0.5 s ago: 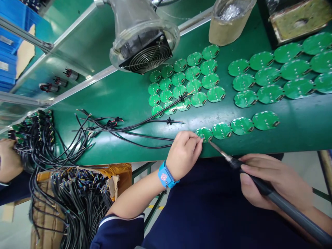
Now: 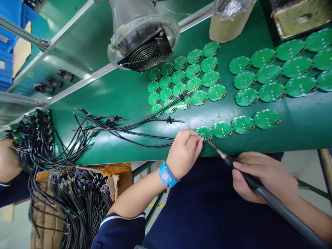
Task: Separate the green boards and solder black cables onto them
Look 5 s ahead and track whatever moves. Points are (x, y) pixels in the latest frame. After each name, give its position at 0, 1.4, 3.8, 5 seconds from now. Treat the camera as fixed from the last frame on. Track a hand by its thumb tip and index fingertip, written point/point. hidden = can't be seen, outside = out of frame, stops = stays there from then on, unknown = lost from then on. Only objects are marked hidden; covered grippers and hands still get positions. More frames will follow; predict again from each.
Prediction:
soldering iron with gray handle: (262, 191) (266, 177) hidden (301, 185)
long black cable: (136, 125) (136, 125) (151, 134) (153, 136)
left hand: (202, 141)/(202, 140) (201, 138)/(203, 139) (226, 133)/(224, 133) (220, 135)/(219, 137)
right hand: (234, 170)/(231, 169) (235, 159)/(233, 156) unknown

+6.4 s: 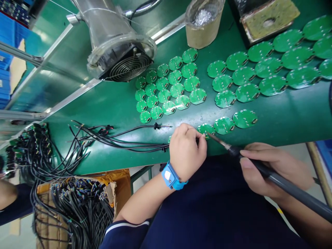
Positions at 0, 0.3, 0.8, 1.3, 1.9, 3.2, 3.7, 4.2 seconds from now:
soldering iron with gray handle: (272, 176) (266, 178) (268, 176) (278, 153) (262, 176) (315, 166) (307, 174) (301, 180)
long black cable: (141, 143) (141, 142) (140, 144) (134, 147) (137, 145) (127, 145) hidden hidden
long black cable: (130, 130) (130, 130) (130, 130) (130, 130) (130, 130) (127, 136) (155, 134) (157, 135)
left hand: (203, 135)/(201, 139) (202, 135)/(201, 140) (201, 134)/(201, 139) (189, 132)/(189, 129) (201, 133)/(197, 138) (175, 128)/(179, 123) (225, 135)/(222, 136) (223, 135)/(219, 136)
right hand: (241, 159)/(237, 156) (234, 160)/(231, 159) (236, 158)/(233, 155) (265, 153)/(264, 149) (231, 159)/(230, 157) (285, 153)/(285, 149) unknown

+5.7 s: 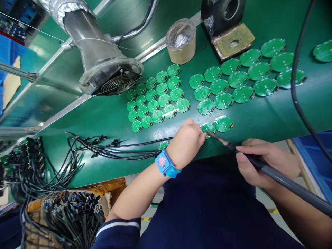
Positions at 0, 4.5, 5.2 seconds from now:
soldering iron with gray handle: (266, 169) (257, 136) (291, 152)
long black cable: hidden (115, 154) (136, 146)
left hand: (203, 134)/(201, 139) (141, 146)/(142, 136) (192, 121)/(192, 119)
right hand: (236, 154)/(233, 151) (233, 123)/(246, 106) (253, 134)/(265, 121)

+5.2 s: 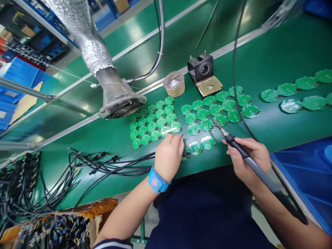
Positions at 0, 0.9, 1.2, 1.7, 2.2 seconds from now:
soldering iron with gray handle: (254, 166) (272, 177) (269, 176) stops
long black cable: (137, 160) (151, 157) stops
left hand: (183, 141)/(183, 139) (210, 149)/(209, 151) stops
right hand: (229, 152)/(234, 142) (244, 166)/(245, 162) (243, 164)/(244, 161) (241, 168)/(243, 162) (243, 164)/(245, 159)

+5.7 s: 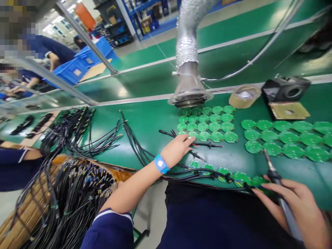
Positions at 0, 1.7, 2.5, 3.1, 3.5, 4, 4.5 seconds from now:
soldering iron with gray handle: hidden (290, 212) (264, 184) (256, 182) (258, 182) (255, 182) (272, 186)
short black cable: (179, 140) (179, 165) (176, 161) (175, 160) (175, 161) (176, 162) (176, 164)
left hand: (189, 148)/(192, 141) (199, 168)/(199, 170) (197, 163)/(199, 166) stops

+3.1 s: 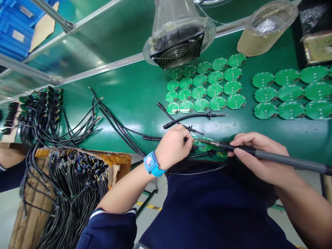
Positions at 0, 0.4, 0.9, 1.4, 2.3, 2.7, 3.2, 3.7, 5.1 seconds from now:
soldering iron with gray handle: (265, 155) (267, 155) (263, 155) (288, 160) (300, 162) (300, 163) (295, 161) (297, 161) (317, 173)
short black cable: (179, 123) (179, 123) (179, 123) (179, 123) (169, 147) stops
left hand: (191, 138)/(192, 142) (192, 138)/(191, 143) (193, 141)/(194, 141) (192, 141)/(193, 142) (212, 147)/(210, 147) (213, 146)/(210, 150) (211, 145)/(209, 149) (212, 145)/(210, 148) (214, 141)/(211, 141)
right hand: (233, 152)/(233, 145) (239, 151)/(239, 146) (234, 152)/(233, 146) (267, 157)/(274, 151) (257, 153)/(263, 153) (259, 153)/(262, 154) (255, 153)/(258, 153) (257, 153)/(261, 153) (285, 167)/(294, 162)

